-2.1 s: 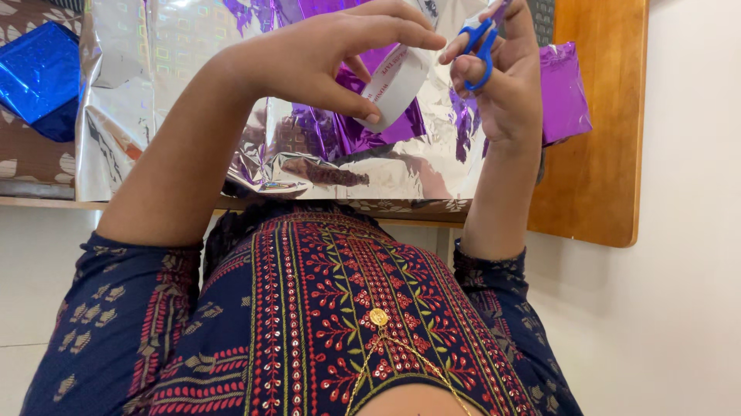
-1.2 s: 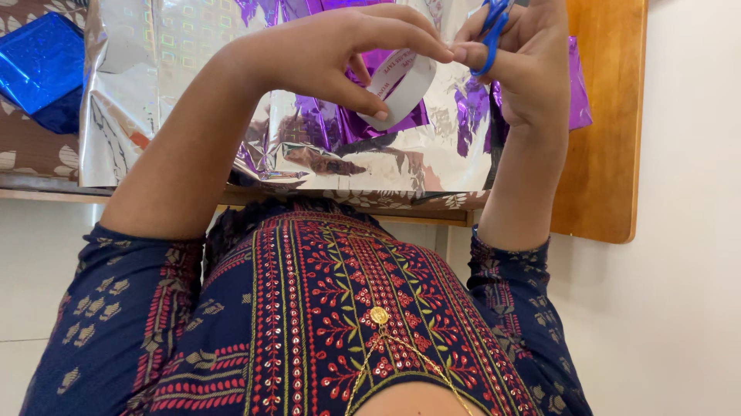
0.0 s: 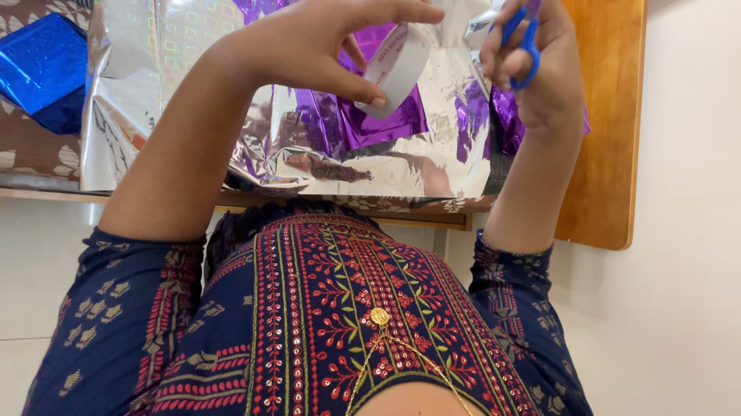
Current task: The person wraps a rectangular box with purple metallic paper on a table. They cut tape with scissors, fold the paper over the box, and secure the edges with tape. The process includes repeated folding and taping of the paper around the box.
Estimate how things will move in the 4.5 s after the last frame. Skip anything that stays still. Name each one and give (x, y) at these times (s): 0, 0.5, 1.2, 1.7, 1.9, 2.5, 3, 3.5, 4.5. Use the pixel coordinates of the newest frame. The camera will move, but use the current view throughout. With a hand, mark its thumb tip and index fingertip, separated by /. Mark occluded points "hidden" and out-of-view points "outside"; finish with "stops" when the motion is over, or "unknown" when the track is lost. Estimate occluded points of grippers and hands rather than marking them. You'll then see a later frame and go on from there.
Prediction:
blue-handled scissors: (523, 37) (464, 66) (463, 56) (462, 55) (463, 56) (466, 65) (465, 61) (463, 56) (462, 51)
left hand: (376, 101)/(434, 14) (377, 93)/(430, 2) (379, 97)/(433, 4) (376, 93)/(433, 2) (375, 94)/(432, 3) (379, 94)/outside stops
right hand: (510, 68)/(501, 23) (461, 115)/(436, 71) (454, 102)/(436, 63) (450, 94)/(439, 70) (453, 102)/(439, 72) (477, 115)/(448, 83) (470, 111)/(445, 79) (460, 106)/(445, 75) (465, 107)/(451, 76)

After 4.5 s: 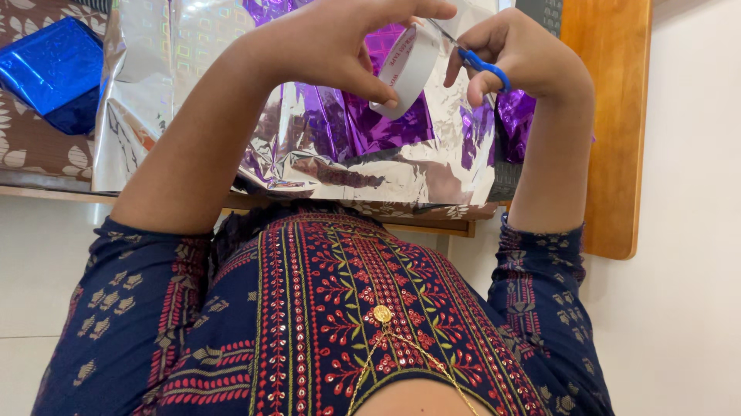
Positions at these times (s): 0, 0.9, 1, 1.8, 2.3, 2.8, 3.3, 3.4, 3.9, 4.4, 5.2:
roll of clear tape: (405, 69) (407, 69) (406, 68) (405, 75) (406, 77) (406, 76) (402, 79) (400, 79) (402, 81) stops
blue-handled scissors: (468, 55) (469, 51) (469, 50) (472, 53) (474, 49) (476, 47) (474, 70) (479, 63) (471, 56) (468, 58) (469, 51)
left hand: (387, 97)/(446, 4) (391, 108)/(444, 10) (390, 108)/(436, 17) (388, 112)/(448, 13) (388, 108)/(451, 14) (384, 108)/(448, 7) (379, 104)/outside (382, 107)/outside (383, 114)/outside stops
right hand: (471, 110)/(456, 80) (472, 107)/(458, 76) (471, 104)/(458, 77) (465, 109)/(463, 81) (463, 103)/(475, 80) (463, 105)/(470, 80) (472, 129)/(463, 94) (476, 128)/(461, 89) (473, 116)/(463, 73) (464, 112)/(468, 78) (458, 105)/(468, 84)

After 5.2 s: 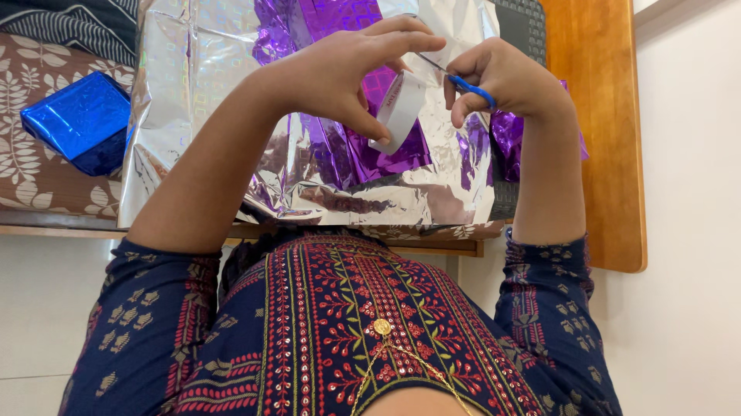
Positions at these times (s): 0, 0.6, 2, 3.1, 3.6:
roll of clear tape: (397, 112) (393, 111) (383, 108) (380, 123) (378, 122)
blue-handled scissors: (456, 80) (488, 93) (504, 56) (496, 63) (512, 55)
left hand: (380, 139)/(440, 40) (377, 140)/(439, 37) (384, 129)/(418, 55) (379, 142)/(453, 70) (372, 141)/(444, 59)
right hand: (449, 128)/(458, 108) (478, 138)/(477, 102) (459, 68)/(494, 42) (454, 74)/(468, 52) (481, 47)/(485, 43)

